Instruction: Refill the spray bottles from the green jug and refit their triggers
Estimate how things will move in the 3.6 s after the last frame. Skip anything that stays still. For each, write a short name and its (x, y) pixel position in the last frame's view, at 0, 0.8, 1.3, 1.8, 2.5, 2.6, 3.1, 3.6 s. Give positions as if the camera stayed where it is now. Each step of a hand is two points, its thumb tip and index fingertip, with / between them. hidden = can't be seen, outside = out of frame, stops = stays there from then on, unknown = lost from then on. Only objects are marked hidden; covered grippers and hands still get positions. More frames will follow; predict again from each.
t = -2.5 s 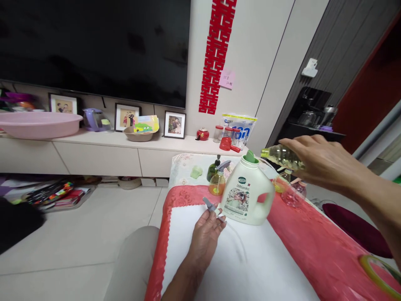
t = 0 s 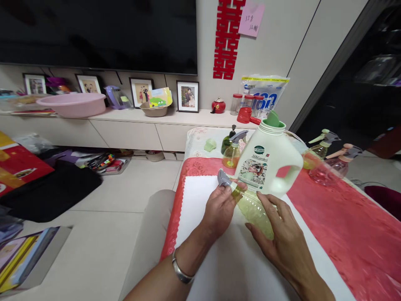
yellow-green clear spray bottle: (256, 213) (252, 222) (250, 225) (243, 214) (247, 210) stops
grey spray trigger with pale green lever: (224, 179) (221, 180) (214, 183) (206, 181) (207, 179) stops
left hand: (233, 185)/(237, 182) (233, 186)/(237, 189) (225, 182)/(237, 199) (216, 175)/(219, 187) (219, 176)/(222, 188) (221, 177)/(224, 189) stops
right hand: (253, 220)/(258, 194) (255, 220)/(251, 197) (267, 207)/(262, 202) (246, 227)/(242, 201) (253, 219)/(259, 192) (263, 209)/(259, 196) stops

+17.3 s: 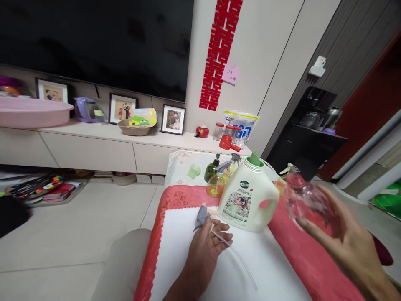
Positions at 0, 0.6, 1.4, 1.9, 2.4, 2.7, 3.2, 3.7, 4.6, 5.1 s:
pink clear spray bottle: hidden (285, 165) (281, 158) (276, 151) (274, 148) (272, 148) (273, 148) (267, 183) (254, 252) (243, 254)
left hand: (212, 216)/(217, 224) (215, 217)/(218, 226) (215, 216)/(219, 228) (217, 217)/(220, 228) (219, 219)/(221, 229) (217, 221)/(221, 229) (219, 217)/(221, 229) (204, 210)/(210, 216) (212, 215)/(218, 216) (218, 219)/(222, 219)

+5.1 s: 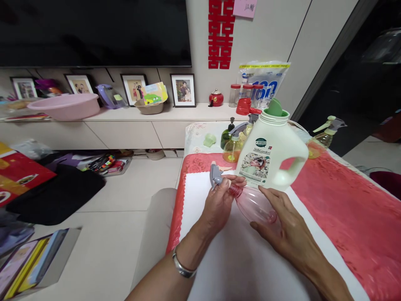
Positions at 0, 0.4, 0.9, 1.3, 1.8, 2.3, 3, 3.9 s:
pink clear spray bottle: (257, 207) (254, 210) (250, 210) (249, 210) (245, 216) (249, 220) (265, 223) (268, 222)
grey spray trigger with pink lever: (216, 175) (213, 174) (218, 175) (216, 175) (218, 176) (228, 183) (257, 190) (274, 192)
left hand: (230, 177)/(235, 178) (226, 176)/(231, 182) (229, 181)/(238, 186) (231, 184)/(237, 187) (231, 184)/(237, 192) (244, 192)/(249, 199) (275, 206)/(258, 195) (282, 212)/(263, 180)
right hand: (256, 216)/(259, 188) (254, 217)/(256, 190) (250, 218)/(253, 189) (247, 216)/(250, 190) (251, 216)/(246, 191) (242, 227)/(246, 189) (256, 229)/(255, 193) (260, 226)/(253, 199)

